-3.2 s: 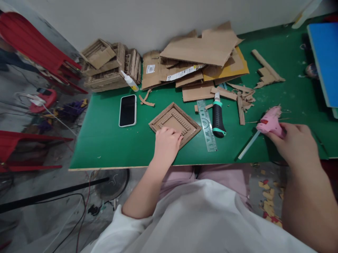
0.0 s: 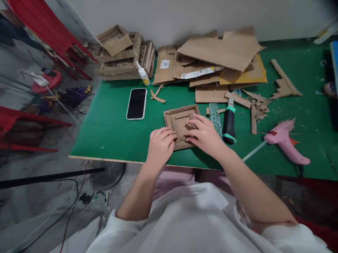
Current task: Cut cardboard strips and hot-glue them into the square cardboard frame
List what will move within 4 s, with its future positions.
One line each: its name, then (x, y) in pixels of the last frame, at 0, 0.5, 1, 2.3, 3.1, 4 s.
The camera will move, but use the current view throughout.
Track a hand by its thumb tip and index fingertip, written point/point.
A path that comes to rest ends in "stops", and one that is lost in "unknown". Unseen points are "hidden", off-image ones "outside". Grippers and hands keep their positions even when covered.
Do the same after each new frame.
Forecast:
left hand: (173, 138)/(179, 137) (172, 140)/(179, 138) (184, 146)/(188, 141) (177, 132)/(178, 126) (163, 131)/(163, 123) (169, 132)/(174, 125)
right hand: (187, 138)/(185, 136) (184, 138)/(184, 138) (197, 135)/(192, 133) (192, 127)/(188, 121) (208, 126)/(201, 122) (182, 150)/(181, 138)

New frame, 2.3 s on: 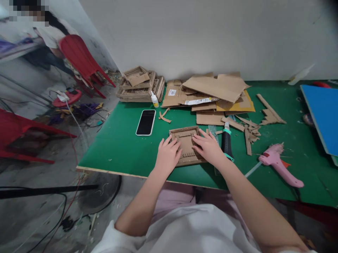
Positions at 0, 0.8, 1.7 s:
left hand: (181, 149)/(181, 143) (169, 147)/(169, 140) (174, 148)/(179, 142)
right hand: (194, 145)/(191, 139) (208, 145)/(202, 141) (185, 166)/(184, 155)

